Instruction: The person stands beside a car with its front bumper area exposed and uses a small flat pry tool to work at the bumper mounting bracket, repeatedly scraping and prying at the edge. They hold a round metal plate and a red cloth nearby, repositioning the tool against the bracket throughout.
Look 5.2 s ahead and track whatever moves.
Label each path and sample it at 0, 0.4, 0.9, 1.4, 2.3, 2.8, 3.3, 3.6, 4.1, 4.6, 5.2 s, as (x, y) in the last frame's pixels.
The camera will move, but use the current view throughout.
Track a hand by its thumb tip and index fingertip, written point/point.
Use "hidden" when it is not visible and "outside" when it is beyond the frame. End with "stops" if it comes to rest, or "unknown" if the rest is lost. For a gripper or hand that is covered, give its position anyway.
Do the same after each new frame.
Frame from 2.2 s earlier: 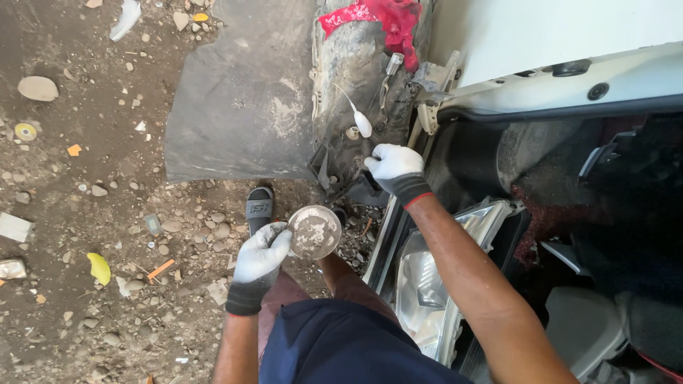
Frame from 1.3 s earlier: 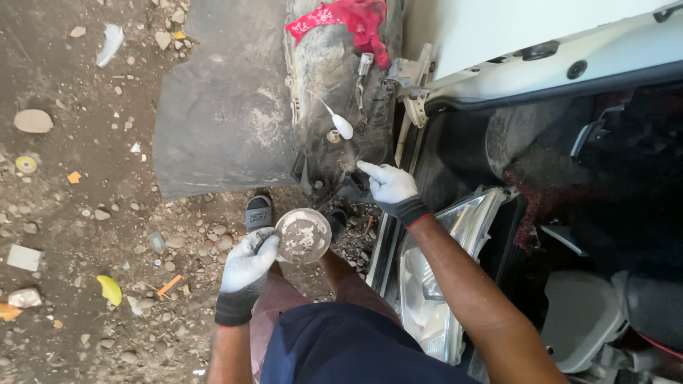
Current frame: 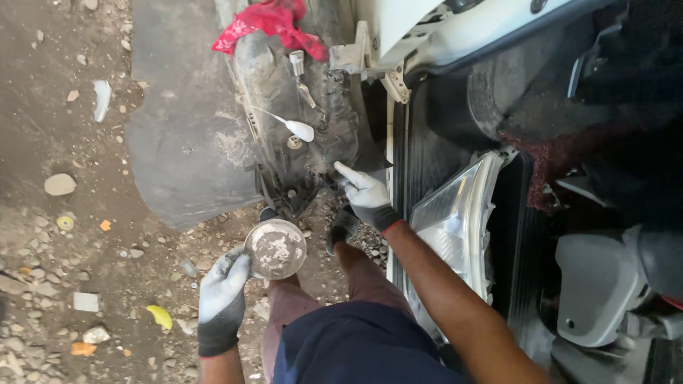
round metal dish with powder: (274, 250) (277, 242) (234, 219) (207, 131) (212, 125) stops
small white glue bottle with thin nozzle: (299, 130) (299, 130) (299, 130) (299, 130) (290, 133) (295, 138) (337, 186) (360, 201) (356, 200) stops
left hand: (243, 260)/(246, 247) (241, 255)/(241, 245) (206, 233)/(211, 223) (188, 139)/(192, 136) (176, 131)/(168, 128) (237, 178)/(240, 167) (234, 222)/(237, 218) (257, 279)/(254, 280) (263, 263)/(253, 265) (258, 275)/(252, 279) (260, 266)/(251, 270)
right hand: (346, 187)/(336, 164) (347, 188)/(331, 166) (358, 187)/(353, 169) (318, 158)/(322, 138) (287, 142)/(302, 134) (295, 146)/(299, 140) (342, 187)/(343, 186) (359, 201)/(363, 202) (356, 201)/(361, 203) stops

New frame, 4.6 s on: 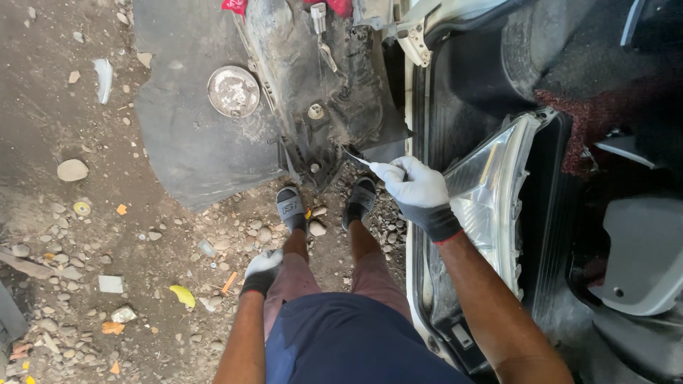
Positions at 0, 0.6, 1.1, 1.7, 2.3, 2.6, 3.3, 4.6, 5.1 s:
right hand: (382, 170)/(388, 170) (381, 169)/(387, 172) (387, 161)/(388, 168) (388, 161)/(388, 166) (391, 161)/(391, 166) (393, 160)/(394, 167) (387, 159)/(391, 166) stops

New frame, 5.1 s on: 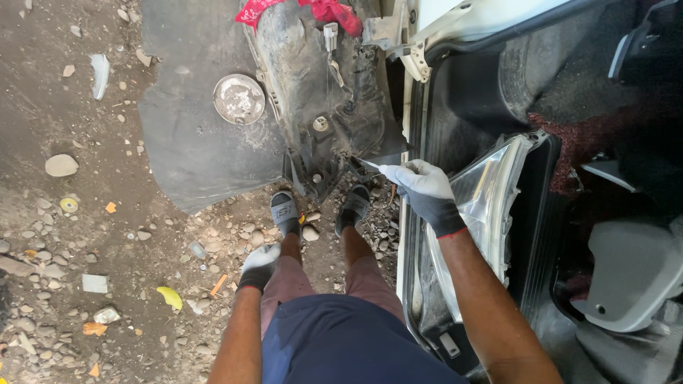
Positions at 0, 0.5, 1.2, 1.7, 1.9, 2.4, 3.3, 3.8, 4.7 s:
right hand: (393, 169)/(393, 174) (395, 170)/(394, 176) (391, 168)/(390, 172) (391, 172)/(392, 179) (392, 174)/(392, 180) (388, 174)/(391, 182) (385, 177)/(389, 185) (384, 179)/(389, 188) (380, 180)/(388, 189)

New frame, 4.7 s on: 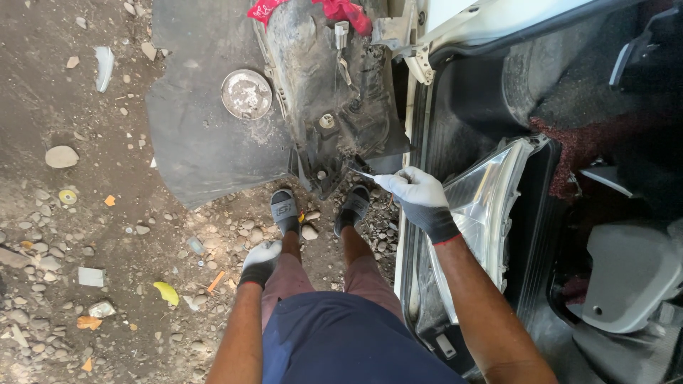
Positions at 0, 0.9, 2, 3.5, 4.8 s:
right hand: (382, 179)/(390, 188) (384, 178)/(391, 187) (391, 172)/(391, 176) stops

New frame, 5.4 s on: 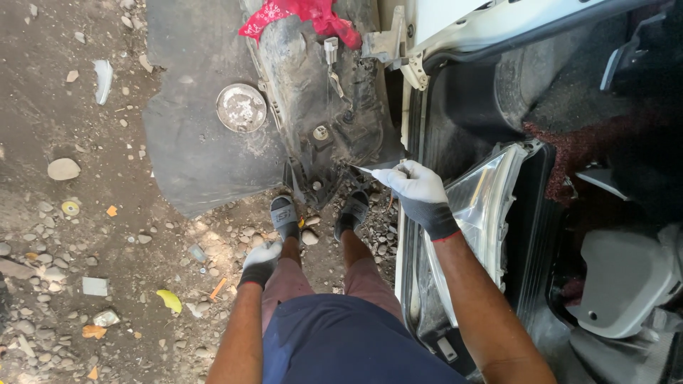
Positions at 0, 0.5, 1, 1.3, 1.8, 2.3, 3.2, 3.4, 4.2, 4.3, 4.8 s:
small white glue bottle with thin nozzle: (381, 175) (387, 174) (392, 176) (389, 173) (387, 173) (392, 174) stops
right hand: (385, 173)/(385, 180) (389, 172)/(390, 176) (395, 173)/(396, 179) (393, 171)/(393, 177) (392, 172)/(393, 178) (397, 171)/(396, 177) stops

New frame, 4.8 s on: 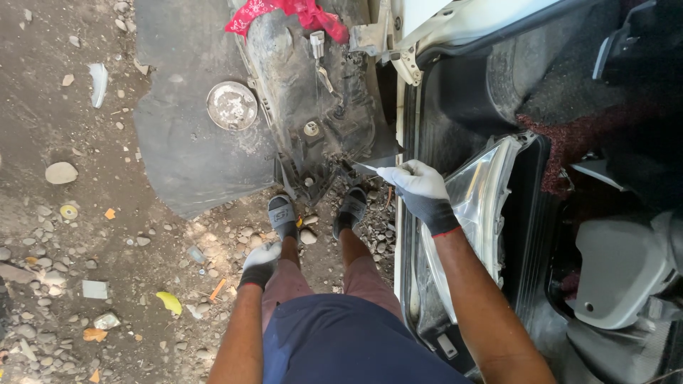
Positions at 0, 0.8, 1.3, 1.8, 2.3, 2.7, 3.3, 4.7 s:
small white glue bottle with thin nozzle: (385, 173) (377, 178) (379, 175) (373, 176) (369, 170) stops
right hand: (390, 170)/(392, 178) (380, 176)/(386, 184) (381, 174)/(386, 182) (370, 174)/(381, 183) (370, 169)/(374, 176) (368, 169)/(375, 177) (363, 166)/(374, 177) (362, 166)/(377, 176)

